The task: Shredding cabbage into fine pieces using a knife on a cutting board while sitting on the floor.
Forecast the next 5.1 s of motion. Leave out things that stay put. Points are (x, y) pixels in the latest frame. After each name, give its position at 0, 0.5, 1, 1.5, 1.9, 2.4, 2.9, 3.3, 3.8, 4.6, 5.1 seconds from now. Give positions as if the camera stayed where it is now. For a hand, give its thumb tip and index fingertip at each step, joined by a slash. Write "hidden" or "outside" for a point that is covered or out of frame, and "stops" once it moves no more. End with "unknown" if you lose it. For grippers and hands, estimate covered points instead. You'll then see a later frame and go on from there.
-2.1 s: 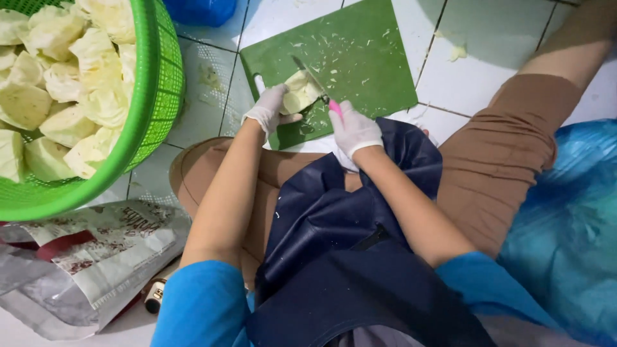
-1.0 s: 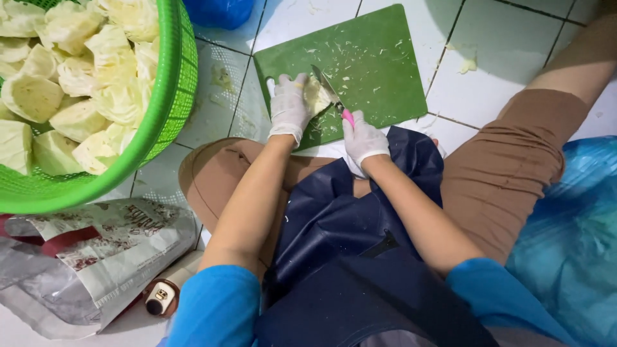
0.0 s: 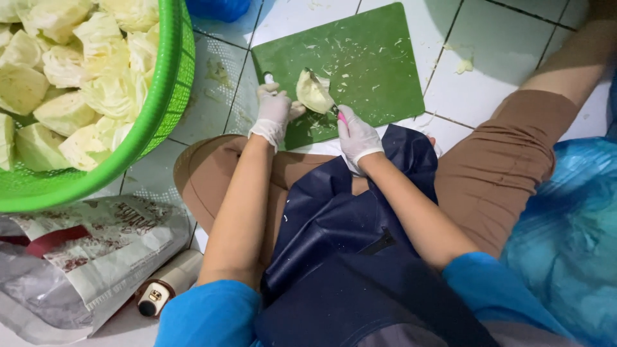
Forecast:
knife with pink handle: (329, 102) (332, 100) (340, 102) (349, 94) (353, 91) (354, 92) (351, 89) (349, 88) (348, 90) (347, 92) (346, 87)
small cabbage wedge: (312, 93) (313, 86) (326, 89) (345, 76) (345, 79) (345, 81) (341, 79) (340, 77) (338, 79) stops
left hand: (290, 102)/(275, 86) (311, 93)/(299, 87) (322, 83)/(321, 80) (338, 72)/(335, 68) (339, 76)/(338, 66) (340, 72)/(336, 69) (337, 73)/(333, 71) stops
right hand: (341, 123)/(339, 108) (342, 123)/(340, 108) (348, 125)/(356, 121) (360, 119)/(373, 119) (362, 112)/(370, 114) (367, 114)/(369, 116) (363, 111)/(366, 113) (359, 112)/(367, 113) (357, 110)/(366, 112) (358, 111)/(365, 112) (355, 106)/(361, 108)

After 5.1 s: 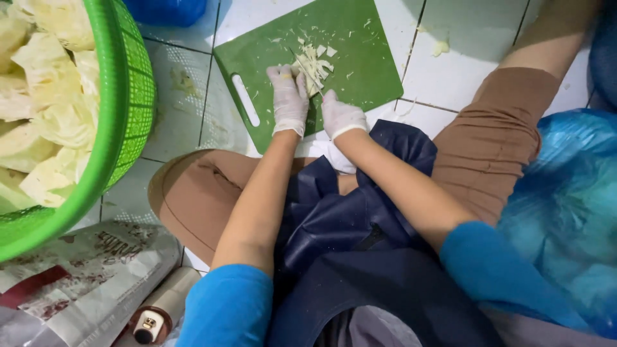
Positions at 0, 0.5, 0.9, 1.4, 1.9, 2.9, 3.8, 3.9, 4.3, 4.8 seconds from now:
knife with pink handle: (316, 85) (317, 91) (320, 96) (318, 90) (309, 90) (313, 98) (312, 100) (309, 92) (309, 98) (311, 89)
left hand: (300, 74)/(297, 71) (297, 79)/(296, 69) (301, 83)/(285, 75) (300, 80)/(292, 75) (298, 84)/(290, 71) (298, 85)/(296, 76) (296, 84)/(294, 75) (296, 83)/(293, 73) (294, 84)/(291, 76) (289, 87)/(287, 85)
right hand: (327, 104)/(334, 105) (327, 108)/(335, 109) (334, 119)/(336, 108) (327, 110)/(333, 111) (327, 114)/(331, 113) (322, 121)/(333, 122) (321, 122)/(330, 121) (318, 115)/(326, 115) (317, 120)/(328, 119) (319, 115)/(331, 113)

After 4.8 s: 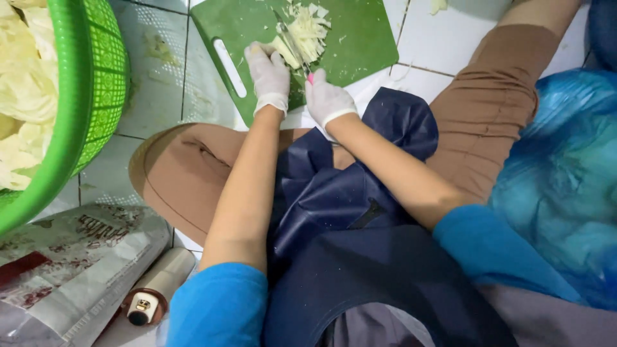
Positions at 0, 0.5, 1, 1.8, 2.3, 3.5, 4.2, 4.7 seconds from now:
knife with pink handle: (299, 56) (292, 63) (296, 64) (292, 64) (292, 68) (300, 67) (309, 65) (328, 60)
leafy cabbage wedge: (27, 96) (27, 96) (27, 96) (27, 96) (27, 96) (54, 105) outside (237, 32)
left hand: (275, 54)/(273, 52) (279, 53)/(275, 53) (280, 56)/(277, 57) (279, 61)/(275, 62) (265, 57)/(263, 60) (61, 102)/(43, 101) outside (255, 71)/(219, 5)
right hand: (308, 84)/(321, 83) (312, 89)/(317, 87) (311, 86)/(317, 84) (305, 91)/(318, 90) (303, 89)/(314, 88) (312, 89)/(327, 88) (320, 90)/(332, 88) (339, 89)/(347, 88)

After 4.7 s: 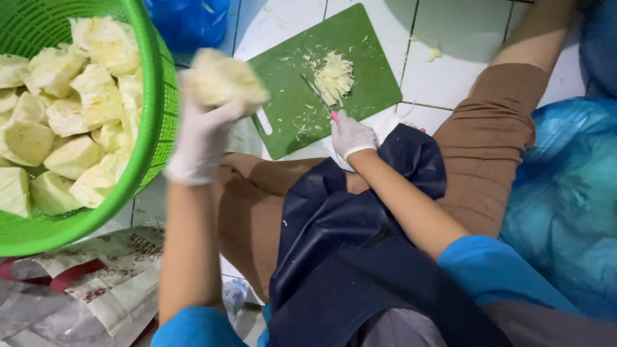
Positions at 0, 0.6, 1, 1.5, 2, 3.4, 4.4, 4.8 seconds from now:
knife with pink handle: (323, 101) (322, 93) (315, 96) (316, 105) (316, 97) (315, 98) (309, 97) (309, 99)
leafy cabbage wedge: (228, 81) (295, 87) (305, 95) (300, 89) (299, 87) (301, 88) (297, 90) (297, 93)
left hand: (241, 107)/(218, 65) (303, 97)/(280, 71) (311, 97)/(290, 77) (293, 69)/(287, 82) (287, 72)/(281, 85) (291, 67)/(280, 78) (287, 78)/(278, 82) (288, 81)/(276, 83)
right hand: (334, 124)/(342, 123) (330, 114)/(339, 117) (325, 119)/(333, 120) (331, 130)/(338, 130) (327, 117)/(336, 117) (323, 118)/(334, 121) (318, 121)/(330, 122) (318, 121)/(330, 122)

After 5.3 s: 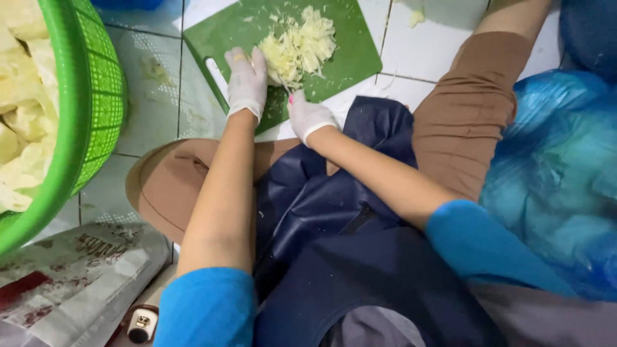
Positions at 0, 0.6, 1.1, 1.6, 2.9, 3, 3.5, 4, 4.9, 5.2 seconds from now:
leafy cabbage wedge: (269, 70) (267, 65) (266, 71) (268, 65) (269, 72) (266, 66) (262, 72) (263, 75) (268, 82) (265, 84)
left hand: (257, 50)/(246, 54) (281, 75)/(257, 59) (258, 57)/(243, 45) (269, 63)/(263, 58) (279, 91)/(251, 61) (276, 82)/(253, 63) (263, 86)/(248, 60) (253, 94)/(248, 73) (259, 101)/(246, 78) (255, 95)/(246, 78)
right hand: (292, 97)/(301, 103) (304, 96)/(317, 96) (296, 96)/(309, 93) (296, 100)/(306, 99) (299, 95)/(310, 98) (305, 99)/(316, 103) (295, 106)/(310, 103) (292, 100)/(298, 99) (292, 107)/(300, 103) (294, 111)/(300, 103)

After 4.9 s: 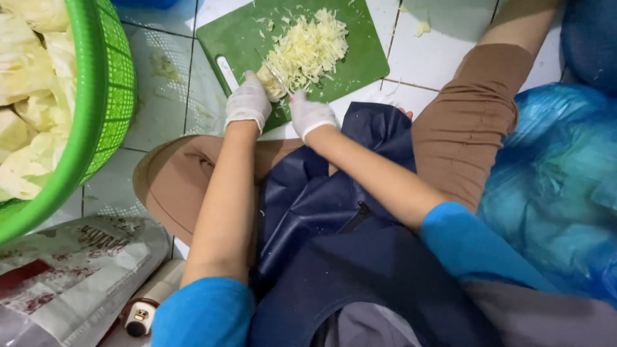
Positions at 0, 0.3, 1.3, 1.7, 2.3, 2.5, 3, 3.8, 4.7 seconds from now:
knife with pink handle: (283, 85) (285, 92) (273, 67) (272, 72) (269, 72) (265, 82) (267, 80) (269, 74) (274, 77)
leafy cabbage wedge: (271, 83) (269, 85) (268, 76) (268, 80) (261, 79) (258, 77) (258, 78) (261, 79) hidden
left hand: (261, 100)/(249, 77) (258, 95)/(249, 77) (256, 90)/(250, 80) (258, 92)/(253, 88) (247, 77)/(243, 87) (251, 76)/(245, 74) (251, 74)/(253, 76) (248, 82)/(240, 82) outside
right hand: (294, 107)/(302, 104) (296, 112)/(302, 105) (285, 93)/(297, 92) (284, 97)/(294, 97) (282, 97)/(296, 97) (279, 106)/(289, 104) (278, 104)/(289, 102) (282, 96)/(296, 90) (284, 100)/(299, 101)

